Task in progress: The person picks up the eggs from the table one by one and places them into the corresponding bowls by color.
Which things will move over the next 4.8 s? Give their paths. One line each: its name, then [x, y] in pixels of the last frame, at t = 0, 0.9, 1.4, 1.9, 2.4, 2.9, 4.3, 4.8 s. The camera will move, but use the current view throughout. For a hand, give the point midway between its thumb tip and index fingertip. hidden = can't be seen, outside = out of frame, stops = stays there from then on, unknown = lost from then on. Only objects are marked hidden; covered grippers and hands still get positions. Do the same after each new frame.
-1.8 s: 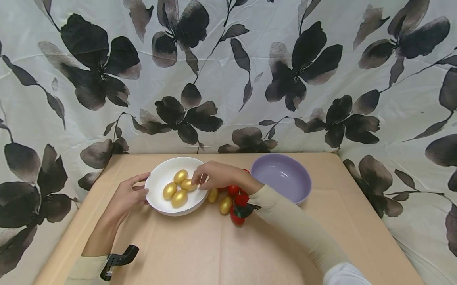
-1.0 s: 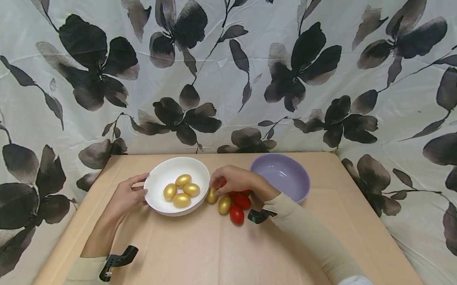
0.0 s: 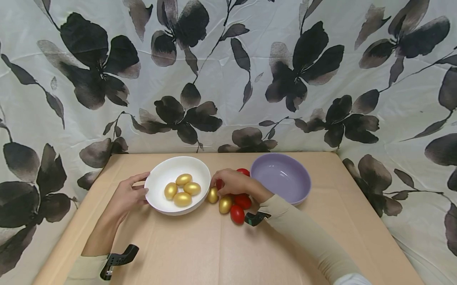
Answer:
gold egg: [213, 195] [213, 198] [215, 193] [217, 187] [216, 184] [211, 181] [196, 190] [194, 196]
right hand: [212, 193] [210, 199] [211, 194] [213, 188] [214, 184] [209, 182] [192, 191] [192, 196]

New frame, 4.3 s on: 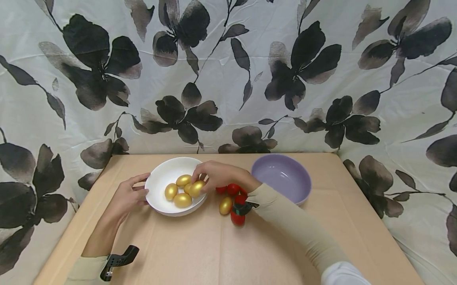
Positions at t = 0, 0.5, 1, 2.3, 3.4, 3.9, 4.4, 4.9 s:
gold egg: [198, 188] [196, 194] [188, 198] stops
gold egg: [226, 206] [226, 206] [226, 206] [224, 206] [221, 205] [221, 205] [221, 202] [219, 198]
right hand: [194, 190] [194, 194] [201, 188] [220, 207] [218, 209] [217, 208] [217, 207] [216, 203]

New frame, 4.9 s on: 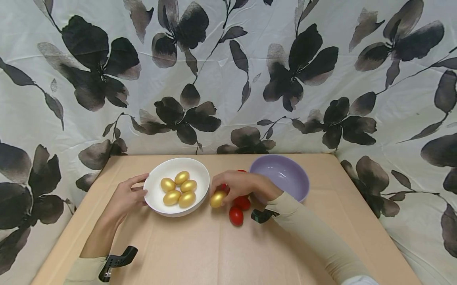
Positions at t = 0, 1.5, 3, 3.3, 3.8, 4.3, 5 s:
gold egg: [218, 199] [206, 187] [198, 189] stops
left hand: [145, 184] [145, 184] [147, 183] [147, 183] [148, 183] [148, 183] [149, 172]
right hand: [215, 203] [203, 190] [195, 190] [194, 191] [196, 191] [217, 174] [245, 158]

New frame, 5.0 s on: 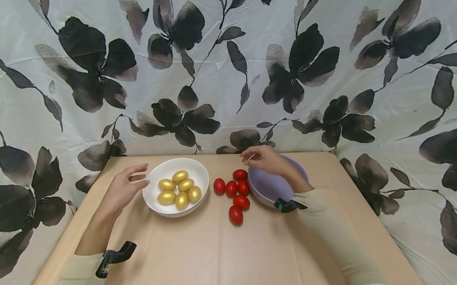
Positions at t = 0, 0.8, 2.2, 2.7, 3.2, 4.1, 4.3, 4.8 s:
left hand: [144, 174] [176, 175] [223, 203] [231, 212] [231, 213] [232, 220] stops
right hand: [242, 161] [279, 158] [299, 167] stops

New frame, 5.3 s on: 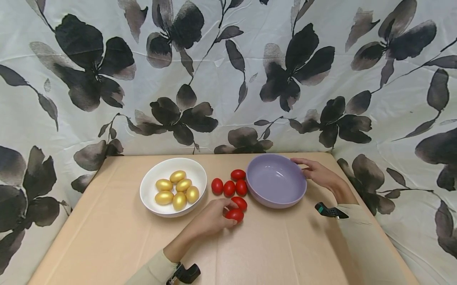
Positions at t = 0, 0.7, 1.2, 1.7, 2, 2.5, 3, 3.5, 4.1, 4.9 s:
red egg: [235, 215] [236, 214] [237, 209] [243, 190] [252, 183] [263, 175] [270, 175] [274, 175] [274, 182] [270, 181]
left hand: [236, 218] [238, 216] [239, 212] [245, 192] [253, 184] [264, 176] [272, 176] [274, 177] [273, 185] [267, 175]

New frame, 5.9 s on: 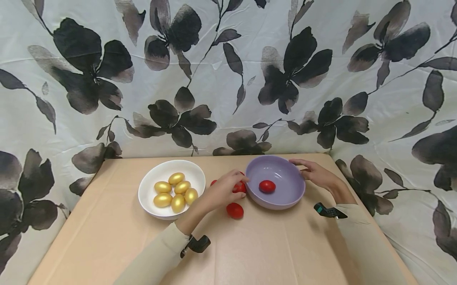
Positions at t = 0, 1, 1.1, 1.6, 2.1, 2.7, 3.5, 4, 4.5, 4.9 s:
red egg: [235, 211] [235, 211] [235, 210] [234, 212] [234, 212] [234, 212] [234, 209] [239, 204] [244, 196] [251, 190]
left hand: [246, 189] [237, 211] [237, 211] [234, 213] [235, 213] [235, 214] [236, 212] [242, 207] [247, 199] [253, 192]

